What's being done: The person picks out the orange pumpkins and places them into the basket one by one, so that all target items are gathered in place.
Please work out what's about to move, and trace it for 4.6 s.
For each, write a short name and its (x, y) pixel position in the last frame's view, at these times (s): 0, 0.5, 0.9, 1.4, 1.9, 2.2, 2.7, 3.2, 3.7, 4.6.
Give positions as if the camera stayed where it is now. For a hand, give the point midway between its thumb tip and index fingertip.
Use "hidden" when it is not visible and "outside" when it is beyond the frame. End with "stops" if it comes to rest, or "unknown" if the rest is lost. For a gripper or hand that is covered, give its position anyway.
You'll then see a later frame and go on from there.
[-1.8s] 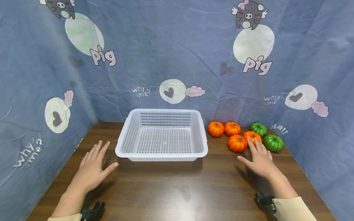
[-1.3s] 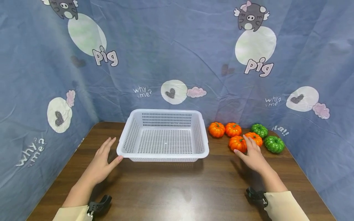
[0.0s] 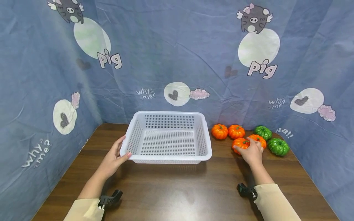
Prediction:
orange pumpkin: (241, 146) (240, 147) (240, 146) (240, 144) (229, 138) (217, 135) (193, 135) (176, 134) (164, 131) (152, 140)
right hand: (235, 142) (235, 143) (235, 142) (234, 140) (223, 134) (211, 133) (188, 133) (170, 130) (158, 128) (145, 137)

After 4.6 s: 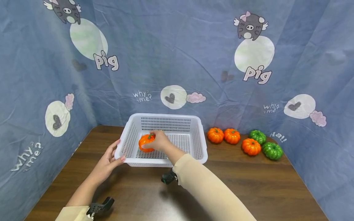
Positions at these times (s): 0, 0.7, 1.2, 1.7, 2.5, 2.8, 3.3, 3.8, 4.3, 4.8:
orange pumpkin: (148, 143) (148, 149) stops
right hand: (141, 140) (141, 146) (141, 145) (141, 144) (153, 139) (164, 138) (184, 141) (203, 140) (213, 136) (214, 134)

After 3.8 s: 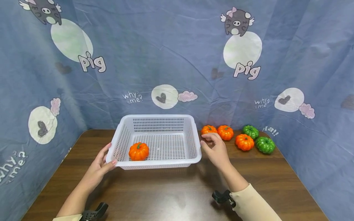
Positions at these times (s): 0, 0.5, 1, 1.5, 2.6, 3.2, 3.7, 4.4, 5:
orange pumpkin: (209, 131) (209, 131) (209, 131) (209, 133) (209, 134) (210, 134) (211, 134) (203, 131) (185, 125)
right hand: (196, 139) (206, 134) (207, 132) (206, 131) (206, 132) (208, 133) (209, 133) (201, 129) (183, 123)

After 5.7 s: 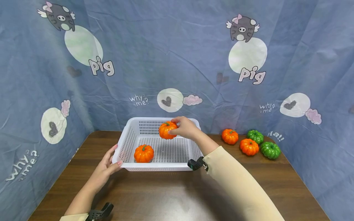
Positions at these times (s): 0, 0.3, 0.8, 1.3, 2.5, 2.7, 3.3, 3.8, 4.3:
orange pumpkin: (168, 130) (165, 132) (163, 135) (162, 140) stops
right hand: (165, 127) (161, 129) (159, 132) (159, 137) (159, 132) (160, 129) (171, 130) (186, 134) (204, 143)

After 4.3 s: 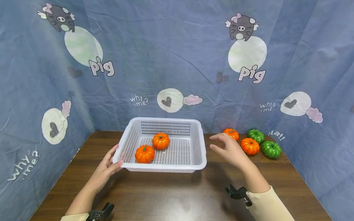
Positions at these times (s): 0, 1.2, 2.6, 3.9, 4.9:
right hand: (204, 142) (234, 150) (248, 145) stops

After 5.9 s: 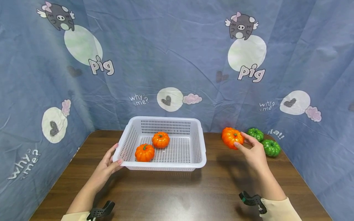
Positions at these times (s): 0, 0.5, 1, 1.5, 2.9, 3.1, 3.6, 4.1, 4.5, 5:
orange pumpkin: (233, 139) (217, 138) (200, 141) (186, 142) (174, 153) stops
right hand: (232, 137) (216, 137) (200, 139) (185, 139) (169, 148) (170, 149) (172, 149) (171, 144) (177, 139) (195, 135)

